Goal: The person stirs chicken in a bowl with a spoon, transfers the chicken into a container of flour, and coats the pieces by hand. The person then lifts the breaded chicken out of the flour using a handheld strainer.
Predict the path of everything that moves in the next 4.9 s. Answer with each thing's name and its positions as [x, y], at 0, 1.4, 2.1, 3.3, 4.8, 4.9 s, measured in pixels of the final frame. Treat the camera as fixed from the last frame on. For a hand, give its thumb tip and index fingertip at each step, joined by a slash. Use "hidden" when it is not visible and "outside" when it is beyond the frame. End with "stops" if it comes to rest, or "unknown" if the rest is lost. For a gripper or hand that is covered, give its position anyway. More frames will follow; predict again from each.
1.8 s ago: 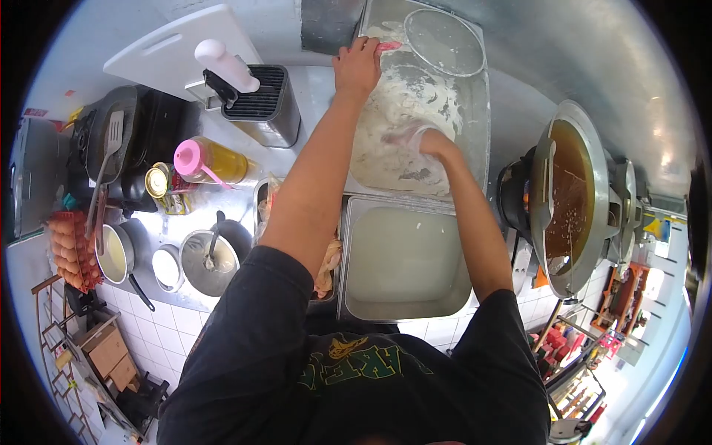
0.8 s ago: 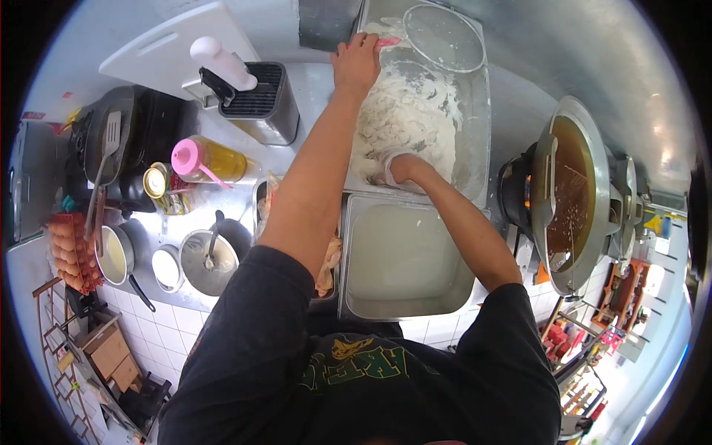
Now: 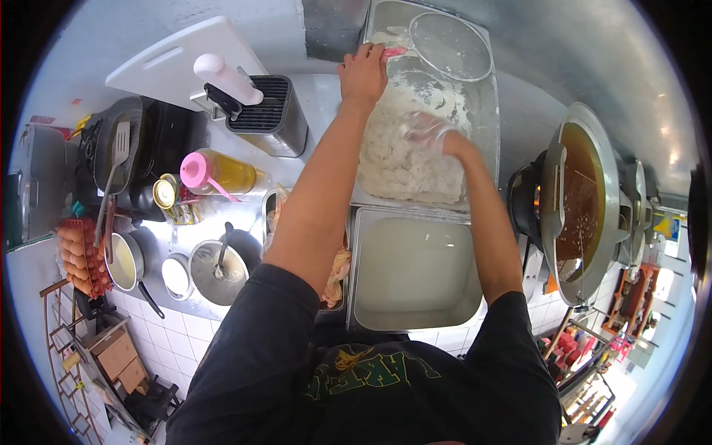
flour-coated chicken pieces: [412, 156] [396, 168] [406, 159] [405, 152] [404, 159] [408, 159]
right hand: [407, 140]/[406, 117] [377, 187]/[372, 160] [390, 188]/[402, 148] [385, 168]/[385, 132] [385, 165]/[388, 140] [398, 157]/[409, 128]

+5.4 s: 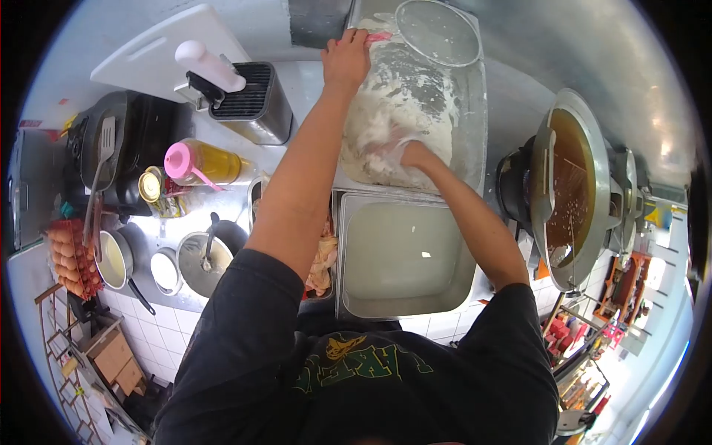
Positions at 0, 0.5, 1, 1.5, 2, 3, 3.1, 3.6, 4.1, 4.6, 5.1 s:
right hand: [369, 153]/[384, 121] [385, 179]/[394, 148] [370, 151]/[367, 120] [396, 136]/[403, 99] [360, 179]/[355, 154] [391, 141]/[399, 145] [379, 141]/[380, 149] [364, 163]/[361, 126] [376, 147]/[386, 104] [398, 148]/[386, 119] [378, 171]/[372, 154]

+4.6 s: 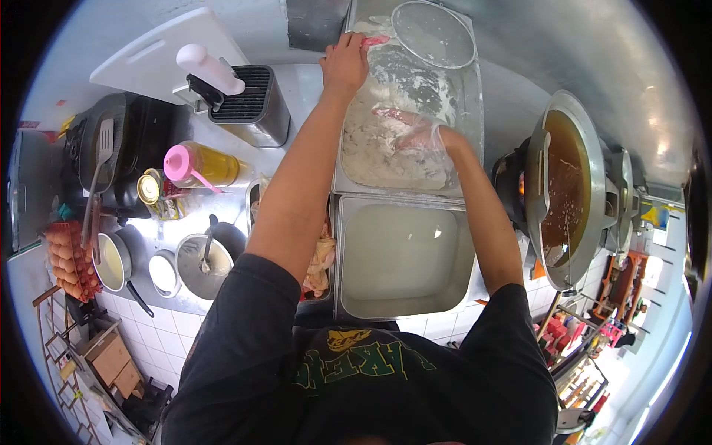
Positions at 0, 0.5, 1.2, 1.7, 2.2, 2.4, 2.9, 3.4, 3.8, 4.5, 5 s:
flour-coated chicken pieces: [396, 145] [391, 147] [389, 138] [383, 134] [393, 141] [383, 131] [391, 142] [386, 139] [390, 139] [385, 132] [382, 134]
right hand: [394, 149]/[383, 121] [375, 172]/[368, 156] [369, 185]/[372, 178] [358, 163]/[358, 136] [385, 137]/[392, 101] [355, 149]/[357, 117] [383, 151]/[397, 118] [384, 147]/[384, 117] [367, 160]/[373, 160] [407, 93]/[422, 86] [411, 76]/[422, 68]

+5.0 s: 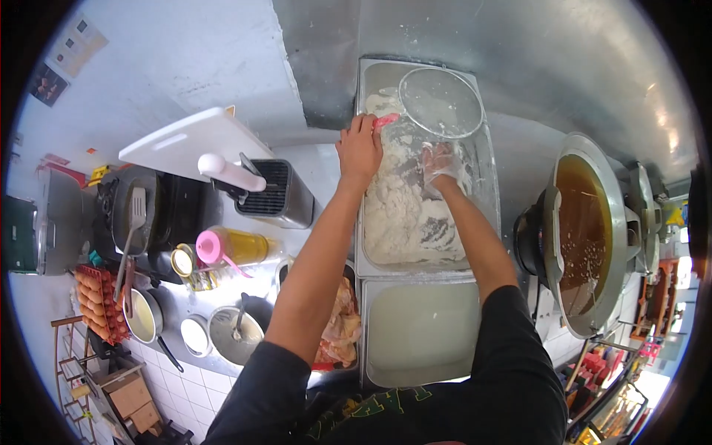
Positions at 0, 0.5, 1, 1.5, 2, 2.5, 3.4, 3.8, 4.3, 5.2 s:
flour-coated chicken pieces: [403, 209] [392, 216] [399, 227] [407, 227] [403, 223] stops
right hand: [424, 149]/[434, 138] [362, 143]/[360, 133] [391, 254]/[390, 234] [398, 230]/[402, 202] [390, 243]/[377, 211] [417, 252]/[417, 215] [386, 249]/[395, 235] [380, 246]/[384, 208] [399, 223]/[405, 180] [392, 249]/[398, 220]

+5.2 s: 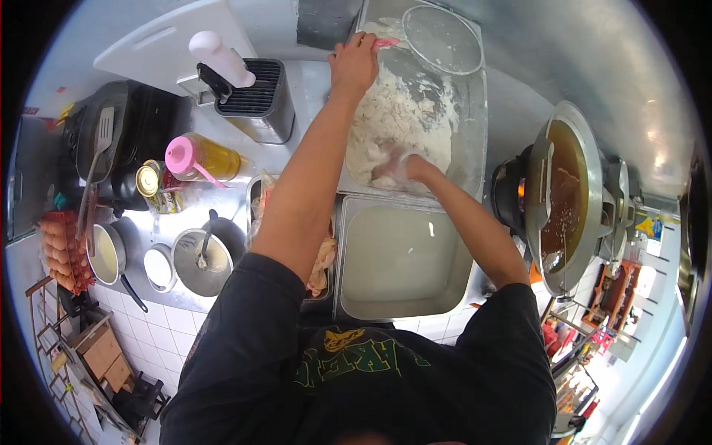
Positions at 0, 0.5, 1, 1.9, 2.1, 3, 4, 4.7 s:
flour-coated chicken pieces: [392, 142] [389, 139] [400, 142] [388, 152] [388, 155] [467, 35] [435, 45] [435, 45]
right hand: [374, 171]/[382, 144] [372, 172]/[361, 138] [417, 112]/[415, 95] [367, 173]/[373, 138] [376, 173]/[376, 137] [479, 28]/[471, 25] [406, 112]/[410, 105] [390, 158]/[395, 135]

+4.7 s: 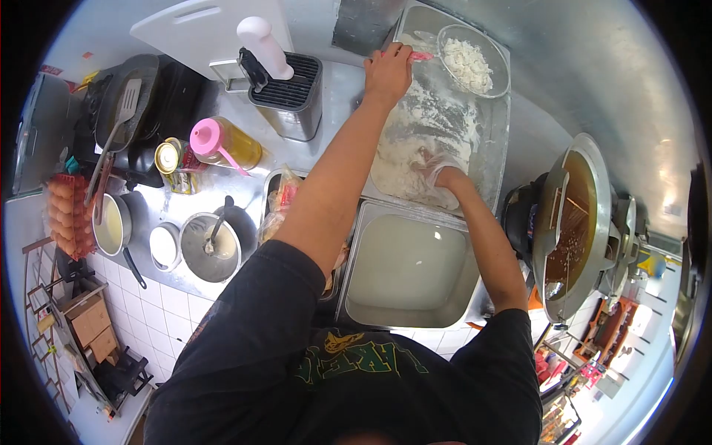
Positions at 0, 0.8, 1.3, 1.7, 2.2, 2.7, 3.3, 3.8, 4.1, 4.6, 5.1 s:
flour-coated chicken pieces: [467, 66] [467, 66] [497, 79] [471, 65] [471, 67] [471, 67] [471, 67] [471, 67] [471, 67] [473, 65] [471, 72]
right hand: [410, 169]/[416, 148] [413, 176]/[419, 149] [515, 75]/[511, 69] [480, 75]/[479, 65] [391, 140]/[388, 127] [398, 176]/[402, 155] [412, 195]/[405, 169] [415, 203]/[411, 179] [439, 172]/[433, 155] [496, 56]/[494, 54] [418, 163]/[414, 150]

